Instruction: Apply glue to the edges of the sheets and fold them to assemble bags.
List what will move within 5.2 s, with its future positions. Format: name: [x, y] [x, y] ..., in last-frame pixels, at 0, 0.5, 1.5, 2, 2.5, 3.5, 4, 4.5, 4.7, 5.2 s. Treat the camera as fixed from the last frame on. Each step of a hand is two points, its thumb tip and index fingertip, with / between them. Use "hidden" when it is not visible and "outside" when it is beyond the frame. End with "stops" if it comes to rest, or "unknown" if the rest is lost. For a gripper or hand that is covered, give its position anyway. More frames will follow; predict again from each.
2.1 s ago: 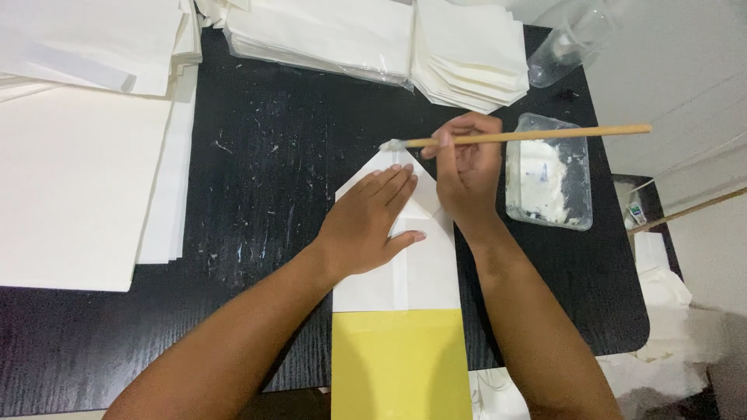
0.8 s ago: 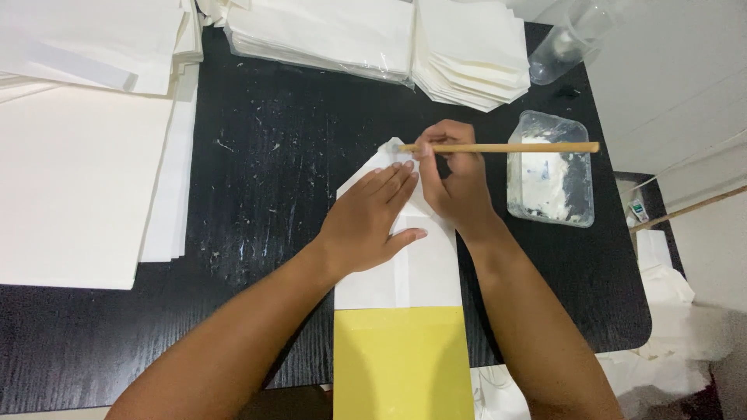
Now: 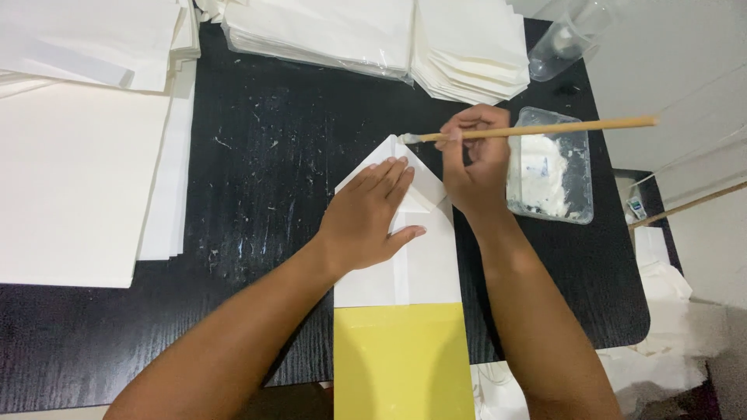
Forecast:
wooden glue brush: [528, 131] [521, 124] [519, 111] [517, 103] [512, 102] [511, 118] [518, 120] [514, 116] [533, 117] [561, 112]
right hand: [452, 128]/[461, 117] [452, 129]/[455, 119] [449, 123]/[452, 112] [448, 118]/[456, 107] [444, 116]/[450, 106] [438, 127]/[444, 112] [450, 128]/[456, 113] [451, 136]/[455, 122] [458, 133]/[463, 117] [483, 123]/[486, 107]

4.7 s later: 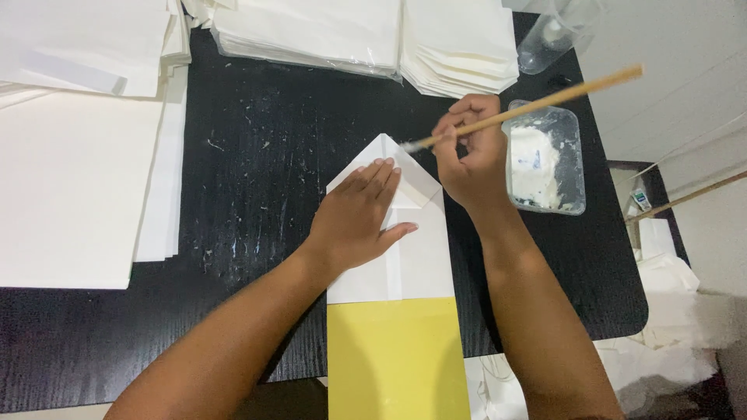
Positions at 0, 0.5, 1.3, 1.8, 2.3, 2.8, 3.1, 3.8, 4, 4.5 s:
wooden glue brush: [522, 110] [548, 103] [621, 111] [552, 151] [553, 147] [542, 149] stops
white paper bag: [390, 224] [388, 224] [393, 225] [397, 227] [392, 220] [379, 221] [376, 216] [364, 241] [364, 245] [371, 234]
yellow cardboard template: [392, 324] [392, 324] [392, 324] [392, 324] [392, 324] [392, 324] [372, 323] [387, 348] [390, 352] [379, 333]
left hand: [415, 226]/[396, 172] [414, 226]/[397, 173] [412, 228]/[401, 172] [419, 223]/[402, 171] [373, 186]/[350, 147] [366, 191]/[340, 148] [362, 189]/[342, 143] [354, 182]/[343, 133] [354, 181]/[347, 134] [351, 183]/[359, 128]
right hand: [447, 128]/[451, 113] [472, 117]/[473, 102] [616, 110]/[597, 95] [547, 153]/[534, 146] [537, 131]/[549, 119] [384, 180]/[417, 161] [383, 176]/[416, 164] [363, 205]/[379, 149] [361, 208]/[373, 153] [385, 184]/[396, 134]

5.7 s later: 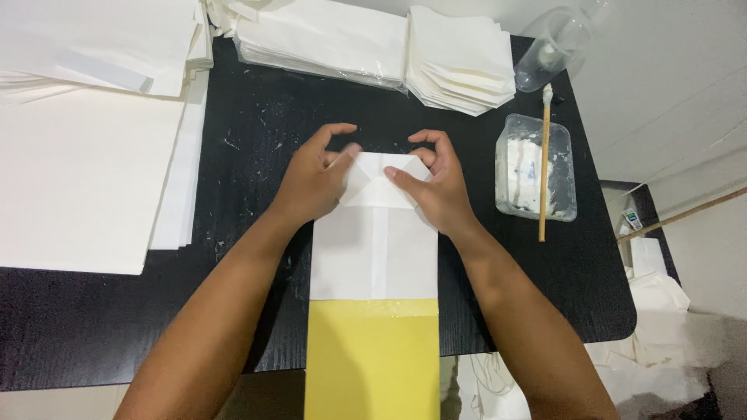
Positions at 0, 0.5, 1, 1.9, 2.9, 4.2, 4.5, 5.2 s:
white paper bag: [377, 225] [371, 223] [371, 224] [374, 221] [374, 223] [380, 226] [383, 233] [449, 141]
yellow cardboard template: [373, 322] [365, 322] [367, 323] [371, 321] [372, 321] [373, 325] [373, 333] [310, 165]
left hand: [354, 154]/[354, 135] [363, 164]/[353, 128] [345, 150]/[353, 134] [339, 144]/[357, 129] [349, 152]/[362, 129] [364, 173]/[366, 151] [368, 173]/[369, 177] [211, 216]/[210, 174]
right hand: [391, 172]/[411, 141] [393, 168]/[411, 137] [394, 168]/[411, 137] [402, 154]/[411, 133] [394, 169]/[406, 139] [414, 160]/[419, 158] [402, 175]/[406, 157] [542, 144]/[547, 136]

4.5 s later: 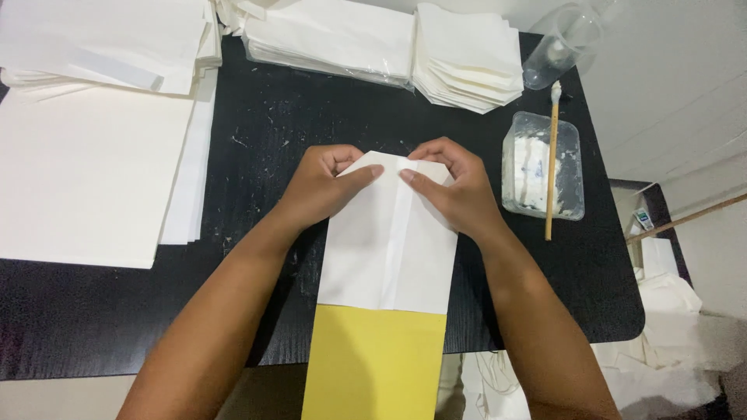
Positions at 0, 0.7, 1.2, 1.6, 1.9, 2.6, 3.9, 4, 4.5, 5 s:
white paper bag: [390, 231] [454, 137] [410, 135] [483, 126] [547, 87] [483, 58] [476, 41] [468, 44] [456, 44] [456, 44]
yellow cardboard template: [379, 330] [319, 165] [270, 159] [226, 163] [240, 184] [321, 231] [344, 240] [361, 241] [377, 231] [379, 227]
white paper sheet: [82, 173] [82, 173] [82, 173] [82, 173] [82, 173] [82, 173] [82, 173] [82, 173] [82, 173] [61, 162]
left hand: [376, 171]/[376, 174] [221, 212]/[220, 171] [189, 181]/[170, 148] [98, 195]/[69, 150] [156, 236]/[139, 220] [257, 286]/[198, 236] [262, 290]/[228, 239] [276, 286]/[265, 254] [145, 253]/[150, 223] [97, 221]/[106, 205]
right hand: [410, 173]/[414, 155] [551, 141]/[557, 133] [509, 139]/[499, 150] [588, 125]/[582, 134] [629, 134]/[627, 125] [499, 58]/[486, 62] [472, 74]/[473, 54] [465, 57]/[476, 28] [359, 189]/[354, 166] [353, 204]/[347, 165]

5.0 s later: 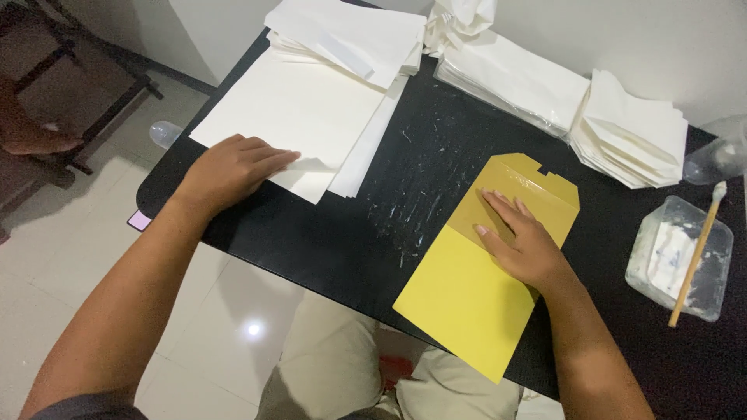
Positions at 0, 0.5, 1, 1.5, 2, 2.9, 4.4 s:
white paper sheet: [292, 117] [283, 107] [282, 103] [284, 106] [286, 105] [285, 104] [508, 159]
left hand: [283, 166]/[292, 157] [282, 160]/[290, 122] [283, 143]/[285, 123] [290, 148]/[300, 144] [282, 134]/[282, 105] [290, 139]/[291, 126] outside/[366, 32]
right hand: [478, 230]/[482, 195] [478, 230]/[481, 195] [478, 230]/[481, 194] [479, 231]/[482, 194] [479, 231]/[483, 195] [478, 234]/[482, 197] [668, 219]/[675, 210]

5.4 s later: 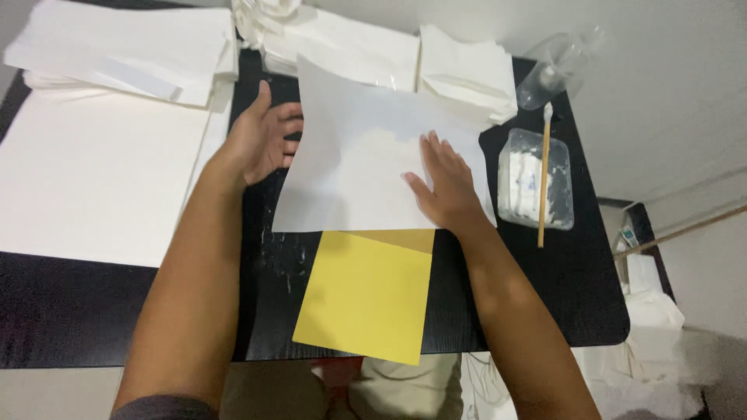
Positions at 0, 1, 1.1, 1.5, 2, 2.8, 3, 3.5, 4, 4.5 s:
yellow cardboard template: [373, 254] [380, 282] [383, 282] [387, 262] [289, 177] [374, 241] stops
white paper sheet: [379, 161] [362, 186] [366, 185] [378, 163] [394, 154] [285, 151] stops
left hand: [266, 85]/[311, 108] [317, 121]/[326, 103] [319, 119]/[328, 100] [318, 119]/[323, 97] [165, 50]/[179, 39] [349, 108]/[348, 98] [361, 121]/[359, 111] [361, 134]/[355, 131] [367, 138]/[360, 136] [365, 142]/[360, 140]
right hand: [406, 174]/[421, 140] [404, 185]/[406, 149] [405, 185]/[406, 149] [420, 169]/[423, 137] [407, 184]/[416, 149] [419, 178]/[421, 145] [424, 173]/[422, 145] [428, 162]/[424, 143] stops

